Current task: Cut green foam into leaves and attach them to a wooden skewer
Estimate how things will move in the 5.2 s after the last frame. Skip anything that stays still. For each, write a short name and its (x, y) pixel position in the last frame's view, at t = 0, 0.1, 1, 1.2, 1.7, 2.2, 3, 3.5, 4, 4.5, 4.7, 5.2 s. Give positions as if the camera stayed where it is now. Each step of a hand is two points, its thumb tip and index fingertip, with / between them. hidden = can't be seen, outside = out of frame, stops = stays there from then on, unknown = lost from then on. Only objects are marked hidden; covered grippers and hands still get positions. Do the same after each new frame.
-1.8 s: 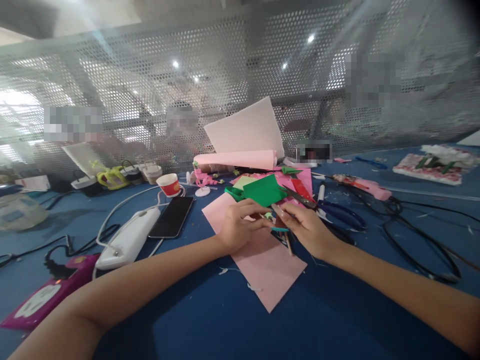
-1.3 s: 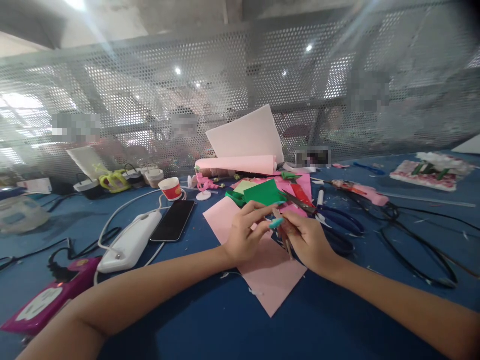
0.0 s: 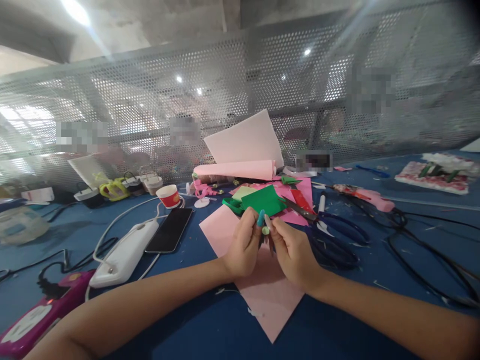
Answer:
wooden skewer: (270, 237) (271, 237) (287, 243) (288, 235) (285, 233) (282, 232) stops
small light green foam star: (265, 230) (266, 230) (260, 216) (255, 215) (254, 212) (250, 210) stops
left hand: (261, 221)/(263, 233) (260, 222)/(263, 234) (262, 220)/(266, 212) (259, 220)/(256, 203) (259, 216)/(255, 203) (255, 213)/(255, 206) (256, 211)/(257, 205) (255, 214)/(254, 202) (257, 216)/(253, 208) (253, 215)/(248, 203) (253, 216)/(249, 203) (256, 215)/(254, 206)
right hand: (270, 227)/(276, 244) (271, 226)/(276, 245) (281, 217)/(279, 228) (274, 228)/(284, 222) (301, 243)/(288, 232) (289, 234)/(279, 234) (277, 228)/(278, 232) stops

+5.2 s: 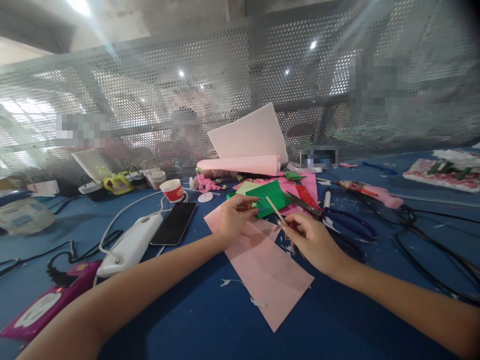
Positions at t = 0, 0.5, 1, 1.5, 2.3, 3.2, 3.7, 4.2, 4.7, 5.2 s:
wooden skewer: (285, 223) (284, 223) (286, 224) (285, 223) (285, 225) (288, 239) stops
pink hot glue gun: (376, 193) (376, 193) (376, 193) (376, 193) (376, 193) (376, 193) (368, 191) (352, 171) (321, 184) (334, 174)
right hand: (281, 224)/(282, 230) (281, 225)/(282, 230) (281, 224)/(283, 230) (280, 225)/(281, 231) (280, 224)/(282, 232) (290, 212)/(293, 213) (352, 194)/(371, 193) (348, 173)/(347, 187) (305, 199)/(324, 201) (320, 187)/(338, 187)

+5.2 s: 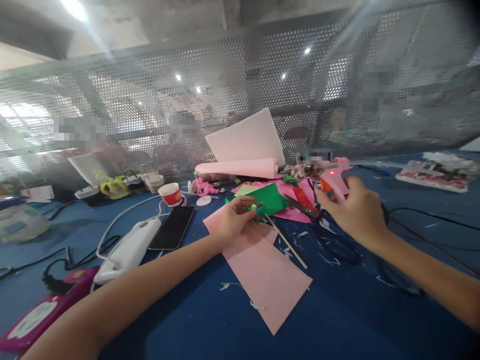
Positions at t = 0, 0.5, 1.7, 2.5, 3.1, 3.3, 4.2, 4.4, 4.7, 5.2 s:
wooden skewer: (287, 242) (287, 242) (287, 242) (287, 242) (287, 242) (287, 242) (287, 242) (287, 242) (287, 242) (288, 220)
pink hot glue gun: (330, 177) (307, 193) (300, 196) (298, 197) (298, 197) (299, 197) (367, 181) (363, 198) (388, 210) (388, 210)
right hand: (317, 190)/(334, 190) (299, 210)/(317, 206) (301, 210)/(310, 203) (303, 211)/(308, 202) (304, 211)/(309, 203) (304, 210)/(309, 201) (361, 189)/(374, 202) (357, 189)/(366, 194) (290, 222)/(298, 226) (289, 225)/(293, 234)

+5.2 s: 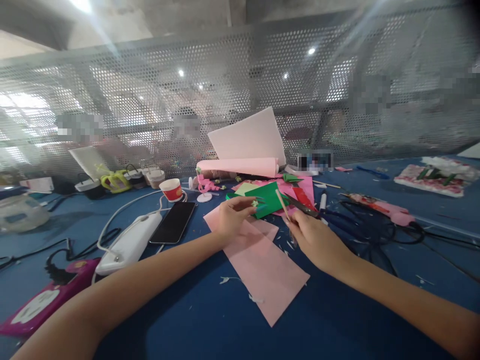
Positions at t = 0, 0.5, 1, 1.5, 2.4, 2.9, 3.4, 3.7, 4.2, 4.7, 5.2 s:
wooden skewer: (287, 217) (279, 227) (279, 229) (278, 229) (278, 228) (286, 225) (280, 231) stops
small light green foam star: (255, 203) (256, 205) (256, 205) (257, 205) (257, 205) (267, 194) (263, 201) stops
left hand: (259, 207)/(255, 199) (261, 211)/(257, 202) (263, 212)/(257, 203) (263, 211)/(257, 203) (264, 211)/(259, 201) (251, 197)/(252, 187) (265, 210)/(264, 190) (266, 206)/(266, 189) (265, 203)/(268, 196) (265, 203)/(271, 197) (264, 204)/(269, 192)
right hand: (288, 223)/(291, 231) (283, 231)/(284, 241) (283, 231)/(281, 242) (281, 231)/(281, 242) (280, 231)/(284, 242) (282, 220)/(283, 237) (277, 227)/(278, 245) stops

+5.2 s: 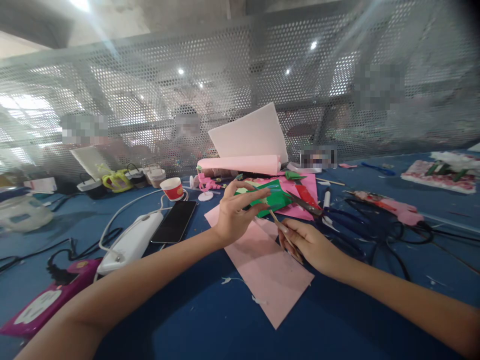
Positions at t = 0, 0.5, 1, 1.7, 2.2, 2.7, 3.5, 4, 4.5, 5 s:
wooden skewer: (283, 230) (282, 229) (282, 229) (282, 229) (283, 229) (283, 225) (281, 227) (282, 226) (283, 224) (268, 210)
small light green foam star: (265, 201) (264, 199) (264, 199) (263, 199) (263, 199) (267, 194) hidden hidden (270, 193) (265, 180)
left hand: (267, 203)/(271, 191) (270, 206)/(269, 182) (267, 203)/(267, 182) (265, 201)/(266, 190) (265, 200)/(266, 190) (272, 208)/(267, 176) (269, 200)/(273, 193) (268, 201)/(275, 192) (273, 207)/(269, 175) (272, 204)/(276, 204)
right hand: (280, 225)/(283, 243) (280, 225)/(281, 242) (281, 224)/(282, 242) (280, 225)/(283, 242) (279, 225)/(283, 242) (282, 222)/(282, 239) (280, 223)/(281, 239) (280, 224)/(281, 239) (281, 221)/(281, 235) (264, 210)/(261, 216)

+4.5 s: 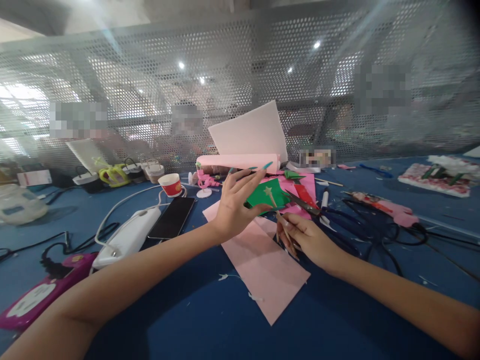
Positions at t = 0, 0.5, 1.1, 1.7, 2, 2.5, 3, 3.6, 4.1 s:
wooden skewer: (281, 222) (266, 209) (252, 201) (249, 201) (249, 201) (253, 201) (253, 203) stops
small light green foam star: (269, 191) (264, 178) (250, 174) (248, 174) (248, 173) (251, 174) (249, 176) stops
left hand: (271, 206)/(269, 173) (271, 202)/(274, 202) (258, 195)/(258, 187) (232, 178)/(247, 169) (234, 176)/(258, 177) (255, 201)/(257, 196) (245, 181)/(236, 153) (248, 178)/(249, 159) (247, 177)/(249, 163)
right hand: (279, 219)/(279, 233) (262, 208)/(259, 214) (246, 210)/(249, 216) (245, 212)/(245, 221) (246, 211)/(247, 219) (248, 211)/(249, 214) (247, 211)/(249, 216) stops

